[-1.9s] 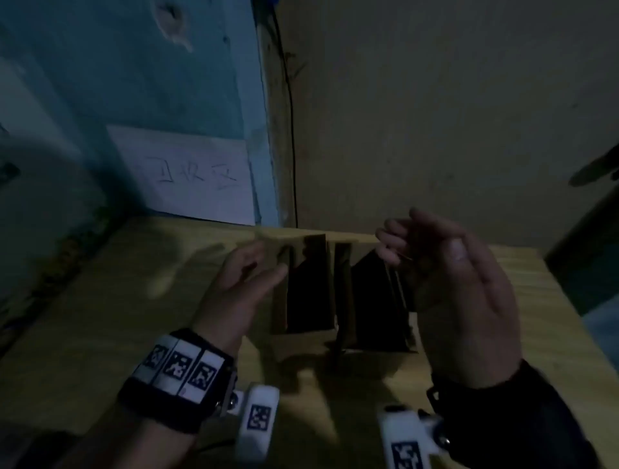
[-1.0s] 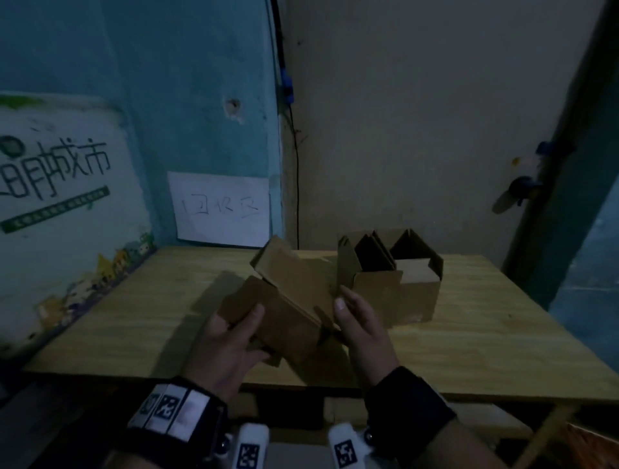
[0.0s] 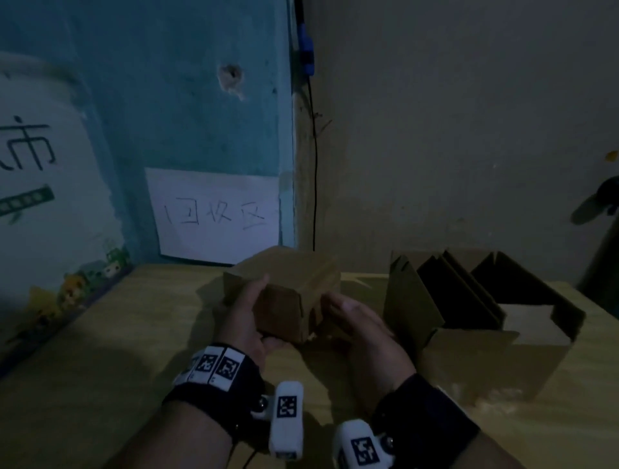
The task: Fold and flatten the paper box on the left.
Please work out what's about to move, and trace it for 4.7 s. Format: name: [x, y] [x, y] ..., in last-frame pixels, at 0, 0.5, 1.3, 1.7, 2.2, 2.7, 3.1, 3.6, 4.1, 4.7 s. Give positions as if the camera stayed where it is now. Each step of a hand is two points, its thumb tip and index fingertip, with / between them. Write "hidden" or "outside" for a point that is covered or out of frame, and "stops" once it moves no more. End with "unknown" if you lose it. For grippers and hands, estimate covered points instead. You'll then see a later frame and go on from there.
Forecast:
small brown cardboard box: [282, 292] [311, 306] [293, 299] [291, 297] [288, 299] [290, 299] [295, 280] [281, 271] [296, 279] [283, 282]
left hand: [272, 272]/[269, 286] [274, 280]/[289, 287] [261, 273]/[279, 292] [257, 272]/[278, 294] [258, 276]/[273, 292] [262, 266]/[267, 281] [248, 268]/[269, 272] [269, 279]/[264, 258] [283, 290]/[238, 242] [297, 293]/[230, 238]
right hand: [344, 304]/[332, 299] [366, 290]/[353, 288] [360, 302]/[353, 281] [352, 305]/[352, 286] [353, 307]/[349, 284] [348, 312]/[351, 288] [361, 300]/[358, 292] [347, 299]/[365, 273] [332, 322]/[348, 274] [328, 324]/[334, 307]

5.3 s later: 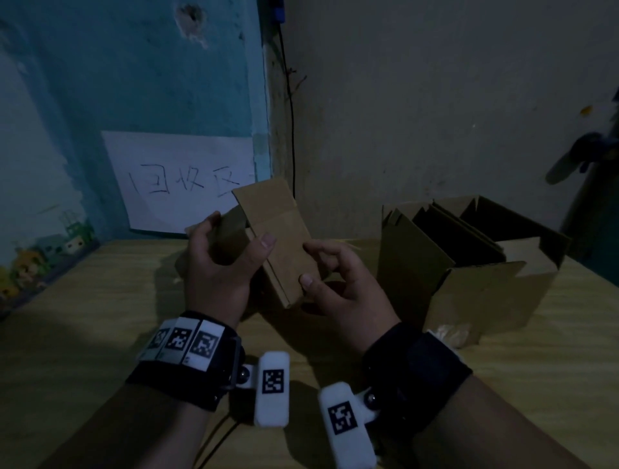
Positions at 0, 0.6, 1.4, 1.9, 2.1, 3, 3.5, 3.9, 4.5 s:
small brown cardboard box: [263, 246] [264, 248] [262, 243] [276, 246] [286, 245] [279, 242] [282, 234] [269, 232] [280, 246]
left hand: [264, 233]/[216, 205] [270, 238]/[226, 210] [251, 226]/[216, 212] [255, 226]/[238, 219] [272, 235]/[224, 220] [267, 236]/[240, 227] [272, 236]/[225, 221] [279, 239]/[195, 211] [306, 275]/[219, 207]
right hand: [302, 278]/[305, 247] [298, 281]/[303, 246] [300, 293]/[313, 247] [320, 266]/[325, 233] [348, 245]/[353, 229] [354, 266]/[359, 259] [331, 249]/[318, 241] [321, 255]/[317, 250] [323, 270]/[322, 258]

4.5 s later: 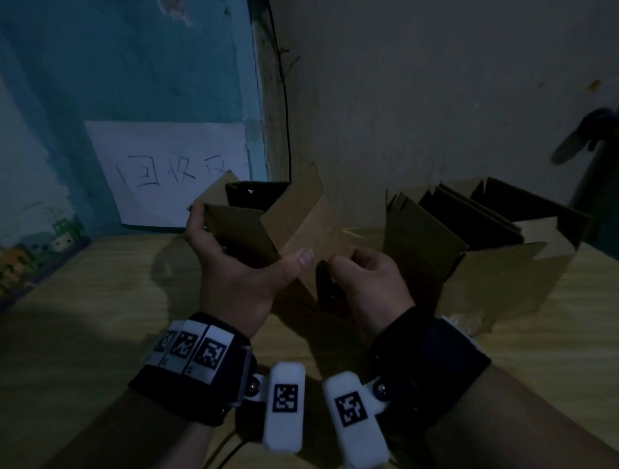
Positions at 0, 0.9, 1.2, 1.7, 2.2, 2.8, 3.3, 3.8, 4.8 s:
small brown cardboard box: [276, 235] [259, 225] [256, 224] [264, 224] [255, 220] [222, 220] [240, 223] [240, 214] [269, 219]
left hand: [305, 265]/[209, 195] [296, 251]/[190, 198] [300, 258]/[189, 195] [313, 267]/[205, 195] [267, 222]/[188, 217] [181, 209]/[218, 235] [200, 210]/[234, 236] [208, 209]/[232, 223] [288, 251]/[194, 201]
right hand: [323, 260]/[322, 247] [318, 257]/[325, 246] [318, 259]/[315, 267] [318, 260]/[313, 277] [348, 242]/[329, 256] [340, 247]/[334, 255] [341, 245]/[323, 244] [319, 242]/[326, 263] [315, 257]/[310, 273]

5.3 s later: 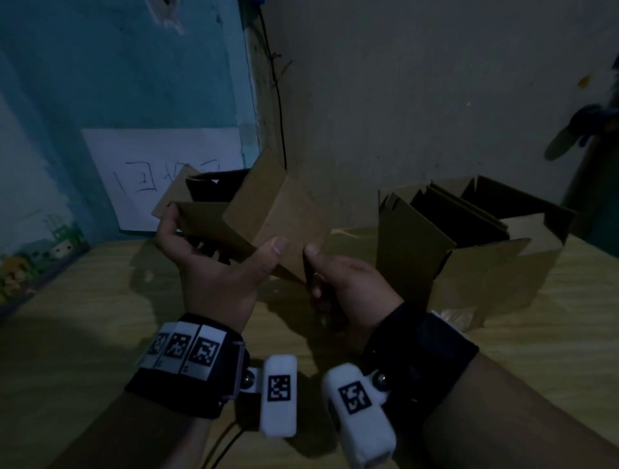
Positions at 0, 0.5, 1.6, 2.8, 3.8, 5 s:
left hand: [275, 248]/[182, 206] [282, 251]/[185, 202] [291, 255]/[199, 203] [261, 238]/[185, 209] [254, 222]/[189, 213] [234, 216]/[216, 230]
right hand: [305, 248]/[312, 280] [310, 274]/[317, 281] [314, 273]/[318, 283] [310, 256]/[301, 274] [316, 255]/[301, 261] [322, 247]/[316, 262]

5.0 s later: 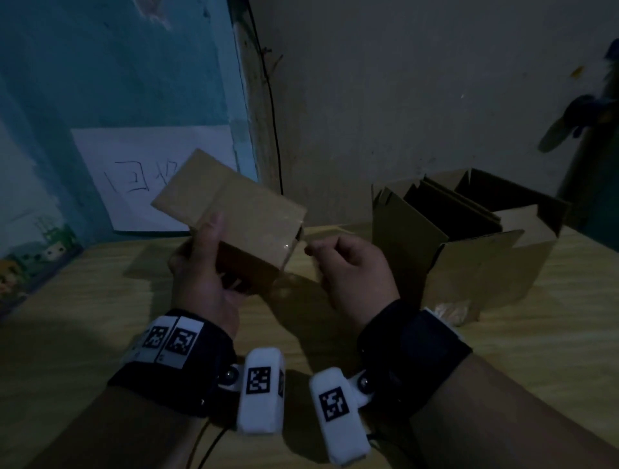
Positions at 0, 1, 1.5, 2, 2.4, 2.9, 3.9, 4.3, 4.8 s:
small brown cardboard box: [240, 220] [251, 227] [250, 231] [248, 228] [246, 228] [245, 225] [240, 217] [243, 218] [237, 216]
left hand: [224, 214]/[208, 229] [235, 217]/[258, 228] [251, 224]/[269, 233] [240, 222]/[260, 228] [242, 220]/[260, 229] [251, 223]/[255, 224] [248, 228]/[214, 221] [267, 229]/[206, 219] [267, 234]/[196, 223]
right hand: [315, 244]/[309, 259] [299, 252]/[316, 214] [299, 255]/[298, 247] [297, 251]/[295, 254] [295, 257]/[298, 237] [299, 250]/[300, 251] [299, 249]/[303, 248] [301, 254]/[304, 257] [292, 261]/[296, 248]

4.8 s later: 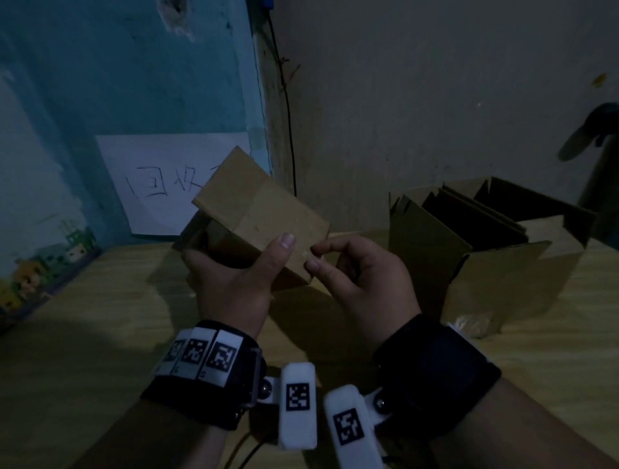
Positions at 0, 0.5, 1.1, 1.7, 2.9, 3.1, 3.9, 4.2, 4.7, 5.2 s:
small brown cardboard box: [257, 222] [251, 229] [273, 237] [285, 230] [257, 231] [262, 229] [246, 239] stops
left hand: [288, 240]/[216, 228] [292, 249]/[211, 223] [207, 228]/[280, 241] [244, 219]/[237, 223] [237, 228]/[210, 225] [239, 218]/[221, 217] [229, 221]/[200, 232] [228, 223]/[203, 229] [228, 226]/[202, 225] [233, 225]/[202, 230]
right hand: [311, 268]/[315, 255] [309, 269]/[311, 271] [323, 245]/[322, 245] [334, 245]/[349, 230] [317, 262]/[328, 227] [322, 259]/[331, 216] [311, 250]/[309, 234] [312, 249]/[307, 225] [310, 233]/[316, 221] [302, 241]/[301, 230]

